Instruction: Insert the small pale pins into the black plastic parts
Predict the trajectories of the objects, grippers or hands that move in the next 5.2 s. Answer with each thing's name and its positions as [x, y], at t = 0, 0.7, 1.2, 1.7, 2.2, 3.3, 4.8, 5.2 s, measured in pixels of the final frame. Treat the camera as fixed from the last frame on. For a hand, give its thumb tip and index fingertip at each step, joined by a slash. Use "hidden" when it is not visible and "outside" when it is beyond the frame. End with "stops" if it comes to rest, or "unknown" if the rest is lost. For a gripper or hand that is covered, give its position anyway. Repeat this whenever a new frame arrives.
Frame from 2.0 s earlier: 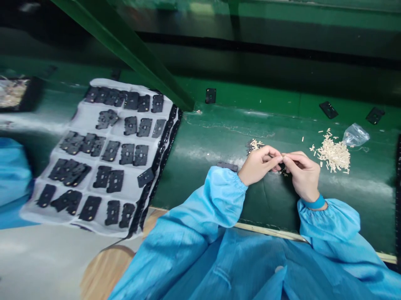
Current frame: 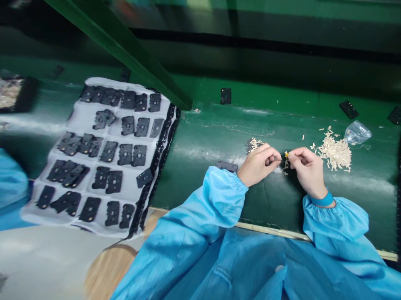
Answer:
black plastic plate: [227, 167] [227, 167] [227, 167] [227, 167] [227, 167] [253, 161] [266, 155] [266, 155]
left hand: [278, 160]/[278, 162] [278, 159]/[275, 158] [278, 160]/[277, 161] [282, 173]/[277, 159] [282, 169]/[275, 158] [251, 162]/[257, 153] [270, 156]/[266, 154] [270, 156]/[266, 154]
right hand: [289, 155]/[288, 158] [286, 159]/[286, 158] [288, 158]/[286, 160] [281, 164]/[282, 167] [280, 172]/[283, 177] [285, 158]/[287, 160] [280, 163]/[283, 166] [277, 164]/[280, 167]

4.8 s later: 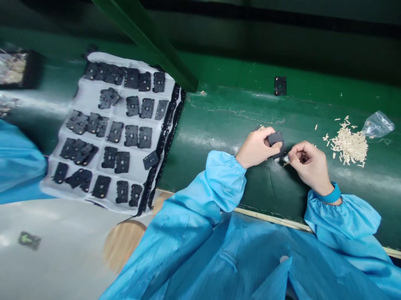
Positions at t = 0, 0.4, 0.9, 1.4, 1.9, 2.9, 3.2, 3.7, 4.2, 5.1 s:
black plastic plate: [276, 144] [276, 144] [277, 145] [277, 145] [278, 145] [283, 146] [283, 146] [284, 146] [289, 150] [287, 147]
left hand: [278, 146]/[274, 144] [279, 146]/[274, 144] [279, 147]/[274, 144] [280, 148]/[274, 144] [282, 147]/[275, 144] [290, 149]/[277, 144] [290, 149]/[278, 145] [290, 148]/[278, 145] [294, 150]/[283, 147] [288, 146]/[281, 140]
right hand: [289, 154]/[291, 158] [286, 155]/[288, 158] [287, 155]/[289, 158] [287, 155]/[289, 158] [287, 155]/[289, 158] [288, 155]/[291, 158] [288, 156]/[292, 160] [290, 157]/[293, 160] [295, 150]/[294, 160] [299, 150]/[301, 151]

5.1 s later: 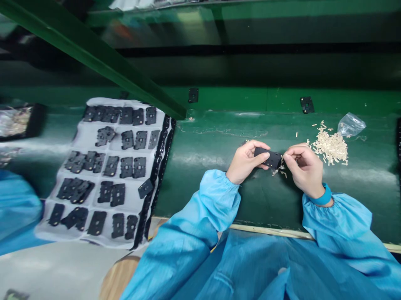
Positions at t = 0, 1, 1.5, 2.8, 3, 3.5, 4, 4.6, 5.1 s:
right hand: [284, 157]/[285, 158] [284, 159]/[286, 161] [283, 163]/[284, 164] [281, 167]/[278, 166] [281, 165]/[277, 163] [271, 172]/[278, 151] [275, 167]/[277, 156] [269, 171]/[271, 159] [280, 161]/[280, 158]

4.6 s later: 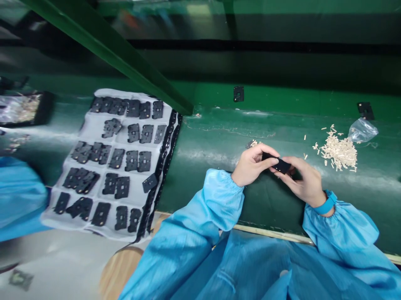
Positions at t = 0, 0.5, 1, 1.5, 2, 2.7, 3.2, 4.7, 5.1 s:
black plastic plate: [276, 163] [277, 162] [278, 163] [275, 162] [299, 129] [312, 93] hidden [286, 150] [283, 150]
left hand: [280, 161]/[275, 158] [281, 161]/[280, 157] [279, 162]/[277, 158] [281, 161]/[279, 157] [260, 138]/[261, 135] [263, 140]/[266, 141] [265, 140]/[269, 141] [285, 159]/[279, 163] [281, 162]/[276, 164]
right hand: [276, 174]/[280, 162] [288, 164]/[288, 162] [291, 167]/[287, 163] [289, 168]/[282, 161] [302, 149]/[299, 143] [314, 113]/[312, 109] unknown

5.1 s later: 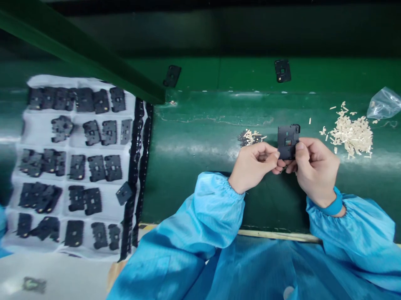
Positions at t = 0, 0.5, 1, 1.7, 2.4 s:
black plastic plate: [288, 142] [287, 140] [286, 140] [368, 47] hidden
left hand: [285, 156]/[279, 159] [288, 154]/[278, 159] [287, 155]/[276, 157] [287, 149]/[286, 155] [279, 145]/[287, 149]
right hand: [297, 145]/[289, 146] [297, 141]/[289, 146] [292, 144]/[288, 148] [284, 145]/[280, 146] [290, 144]/[291, 138]

